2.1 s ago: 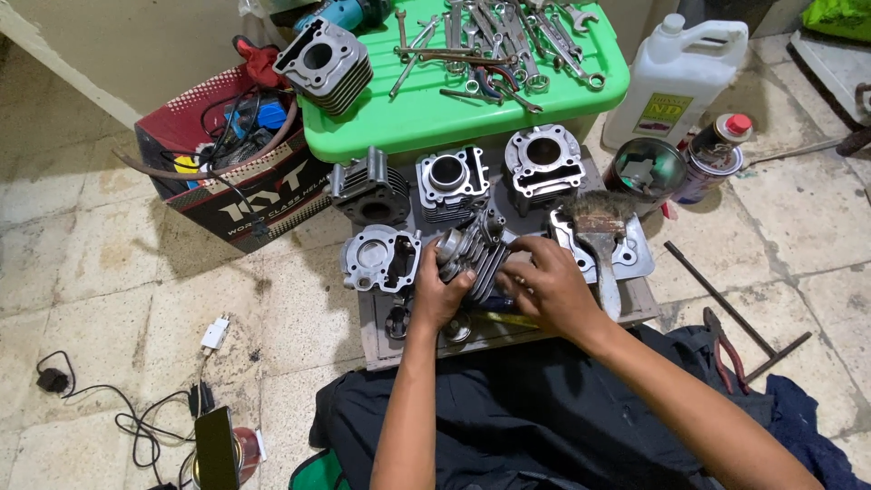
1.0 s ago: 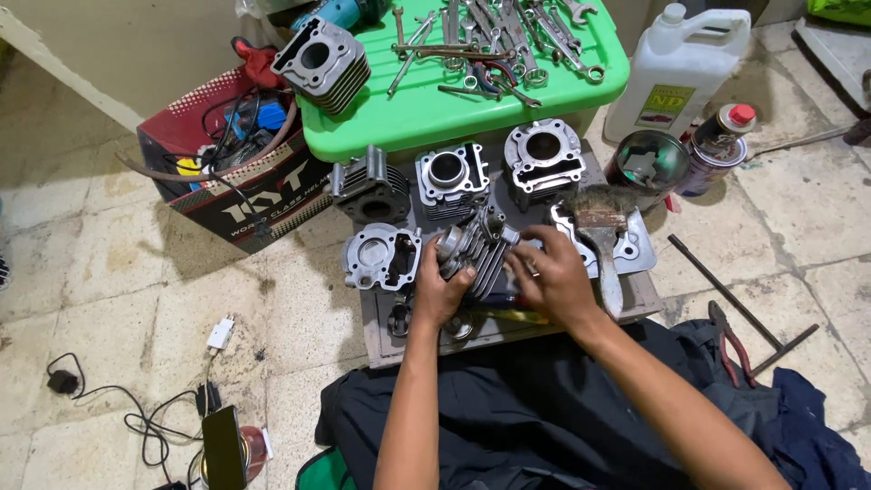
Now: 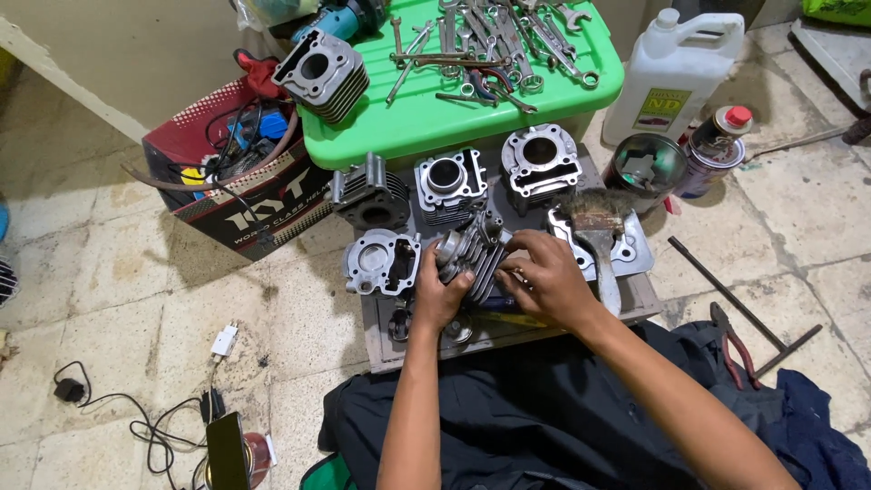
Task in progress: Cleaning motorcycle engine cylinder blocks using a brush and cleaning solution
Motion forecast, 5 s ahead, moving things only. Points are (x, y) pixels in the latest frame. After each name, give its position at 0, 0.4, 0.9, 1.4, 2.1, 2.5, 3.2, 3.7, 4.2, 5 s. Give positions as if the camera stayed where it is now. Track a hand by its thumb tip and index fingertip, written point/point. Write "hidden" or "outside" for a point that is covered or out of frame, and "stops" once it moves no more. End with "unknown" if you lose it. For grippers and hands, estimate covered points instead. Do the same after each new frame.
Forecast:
small thin metal scraper: (516, 276) (523, 260) (525, 241) (523, 247) (522, 244) stops
right hand: (502, 273)/(505, 271) (509, 256)/(510, 255) (515, 232)/(513, 233) (510, 239)/(510, 241) stops

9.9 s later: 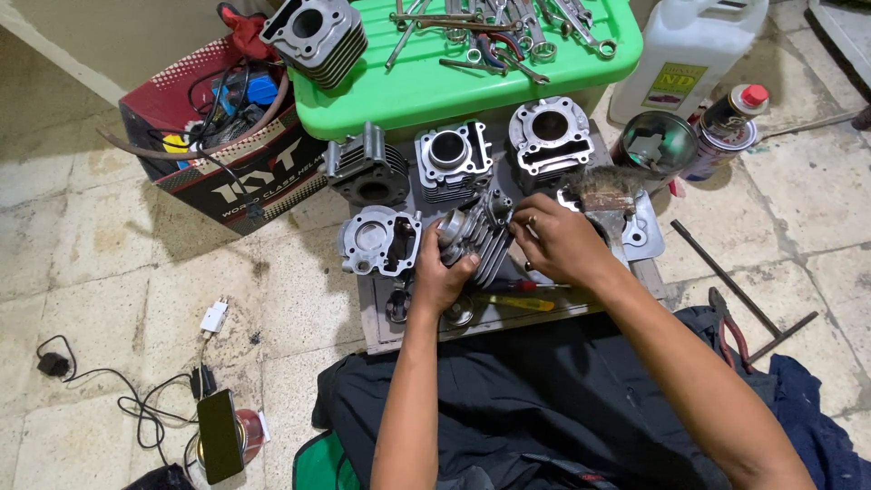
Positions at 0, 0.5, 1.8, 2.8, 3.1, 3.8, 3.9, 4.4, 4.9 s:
small thin metal scraper: (524, 223) (524, 228) (528, 223) (530, 220) (531, 217) (512, 267) (513, 272) (524, 245) (521, 261)
right hand: (516, 228)/(516, 227) (513, 228)/(511, 226) (514, 226)/(514, 221) (515, 223)/(515, 219) (513, 224)/(514, 218) (499, 266)/(497, 253) (500, 271)/(499, 257) (515, 253)/(514, 241) (512, 260)/(501, 251)

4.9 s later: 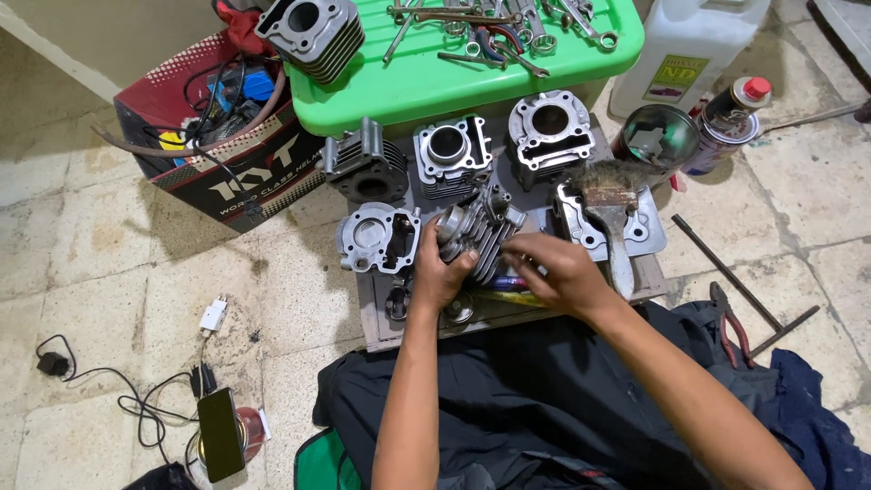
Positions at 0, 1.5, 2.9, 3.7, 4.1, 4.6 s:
small thin metal scraper: (521, 259) (522, 237) (523, 228) (517, 237) (516, 242) (520, 244)
right hand: (512, 258)/(500, 249) (513, 245)/(505, 232) (517, 236)/(512, 226) (505, 245)/(502, 236) (507, 247)/(500, 236) (515, 246)/(508, 236)

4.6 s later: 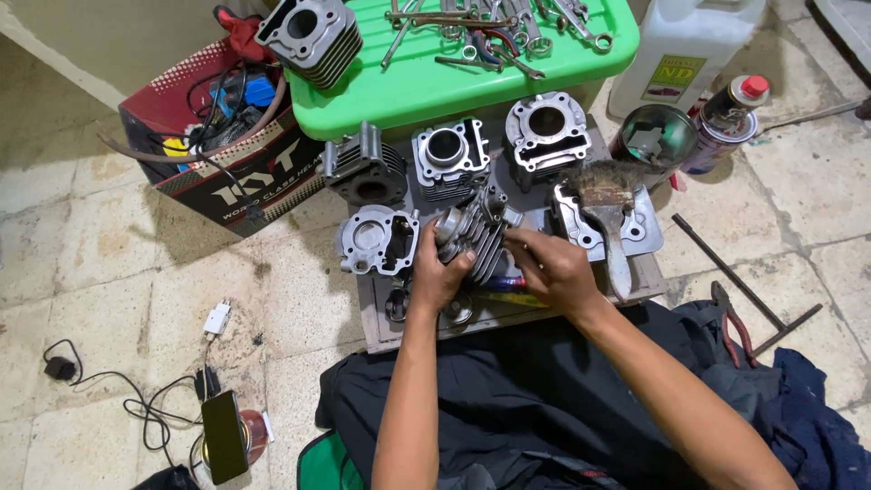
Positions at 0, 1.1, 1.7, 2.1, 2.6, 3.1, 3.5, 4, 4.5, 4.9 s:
small thin metal scraper: (517, 244) (507, 263) (521, 230) (513, 232) (511, 231) (511, 234) (512, 229) (504, 246) (505, 252) (507, 254)
right hand: (512, 246)/(504, 236) (497, 264)/(491, 254) (518, 233)/(510, 224) (508, 235)/(499, 226) (505, 234)/(498, 225) (507, 243)/(498, 234) (508, 239)/(498, 231) (500, 249)/(489, 239) (493, 260)/(487, 247) (500, 260)/(491, 248)

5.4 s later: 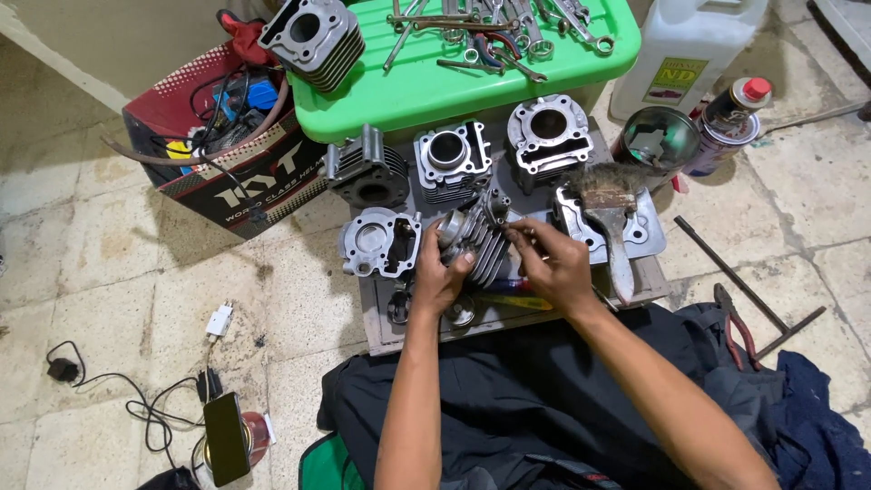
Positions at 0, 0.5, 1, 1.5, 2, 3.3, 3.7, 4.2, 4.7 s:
right hand: (516, 238)/(510, 227) (511, 242)/(503, 230) (517, 238)/(511, 229) (504, 233)/(506, 231) (503, 237)/(500, 233) (513, 217)/(507, 218) (501, 233)/(505, 228) stops

